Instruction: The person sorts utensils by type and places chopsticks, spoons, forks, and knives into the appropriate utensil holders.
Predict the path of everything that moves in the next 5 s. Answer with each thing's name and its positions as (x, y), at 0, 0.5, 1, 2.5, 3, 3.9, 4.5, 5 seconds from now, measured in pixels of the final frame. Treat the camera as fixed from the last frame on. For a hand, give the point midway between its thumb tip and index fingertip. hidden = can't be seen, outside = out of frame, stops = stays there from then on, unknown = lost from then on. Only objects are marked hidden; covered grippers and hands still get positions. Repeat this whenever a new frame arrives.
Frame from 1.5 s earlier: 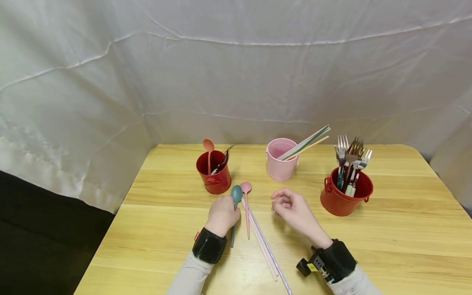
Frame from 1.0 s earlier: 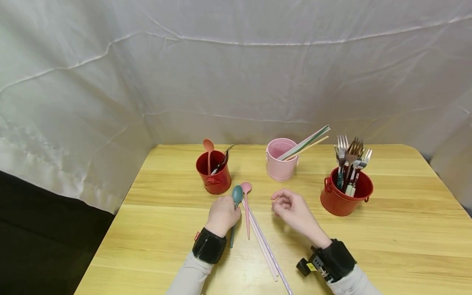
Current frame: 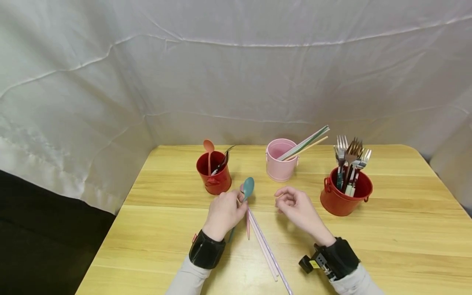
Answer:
teal spoon: (244, 199) (243, 185) (229, 165) (207, 153) (210, 158) stops
left hand: (244, 203) (247, 189) (232, 170) (207, 151) (209, 154) (242, 184) (246, 200) (247, 203)
right hand: (278, 199) (276, 195) (267, 191) (246, 187) (257, 189) (286, 201) stops

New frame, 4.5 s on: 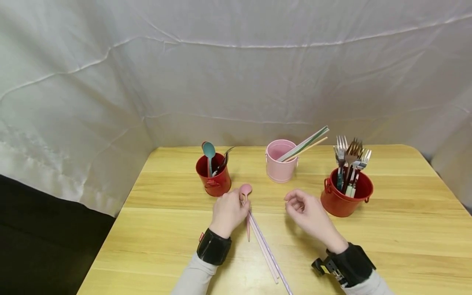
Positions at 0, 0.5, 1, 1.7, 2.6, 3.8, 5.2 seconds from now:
pink spoon: (247, 208) (247, 208) (247, 209) (247, 207) (250, 194) (206, 147) (209, 160)
left hand: (246, 201) (247, 205) (247, 211) (247, 213) (247, 201) (210, 153) (221, 181)
right hand: (287, 203) (287, 204) (287, 204) (285, 206) (286, 203) (267, 201) (267, 213)

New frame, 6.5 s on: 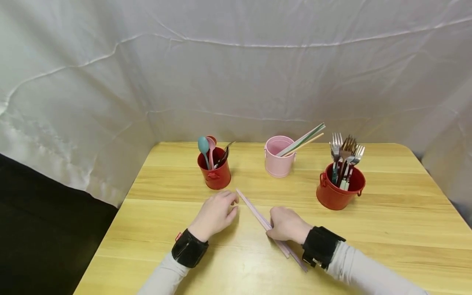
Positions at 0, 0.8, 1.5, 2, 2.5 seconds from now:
purple chopstick: (276, 234) (282, 228) (295, 184) (306, 160) (318, 136)
left hand: (238, 205) (241, 205) (245, 203) (252, 199) (257, 192)
right hand: (272, 231) (278, 222) (291, 181) (303, 160) (310, 141)

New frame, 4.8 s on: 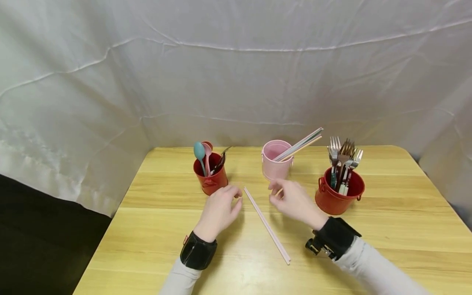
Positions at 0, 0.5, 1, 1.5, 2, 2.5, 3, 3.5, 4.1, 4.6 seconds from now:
pink chopstick: (268, 225) (268, 225) (267, 225) (269, 221) (268, 220) (274, 220) (280, 207) (285, 169) (309, 129) (304, 128)
left hand: (242, 198) (240, 210) (241, 218) (241, 219) (243, 219) (243, 220) (249, 212) (258, 198) (265, 185) (267, 186)
right hand: (273, 193) (265, 211) (265, 223) (271, 226) (273, 227) (275, 224) (278, 206) (285, 173) (300, 137) (300, 132)

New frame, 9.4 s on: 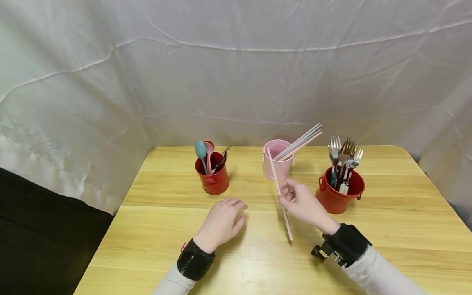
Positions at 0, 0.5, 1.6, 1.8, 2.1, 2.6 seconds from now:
pink chopstick: (280, 194) (292, 170) (317, 135) (314, 133) (305, 136) (301, 139)
left hand: (248, 211) (249, 209) (260, 195) stops
right hand: (280, 196) (288, 178) (305, 141) (305, 139) (301, 143) (298, 147)

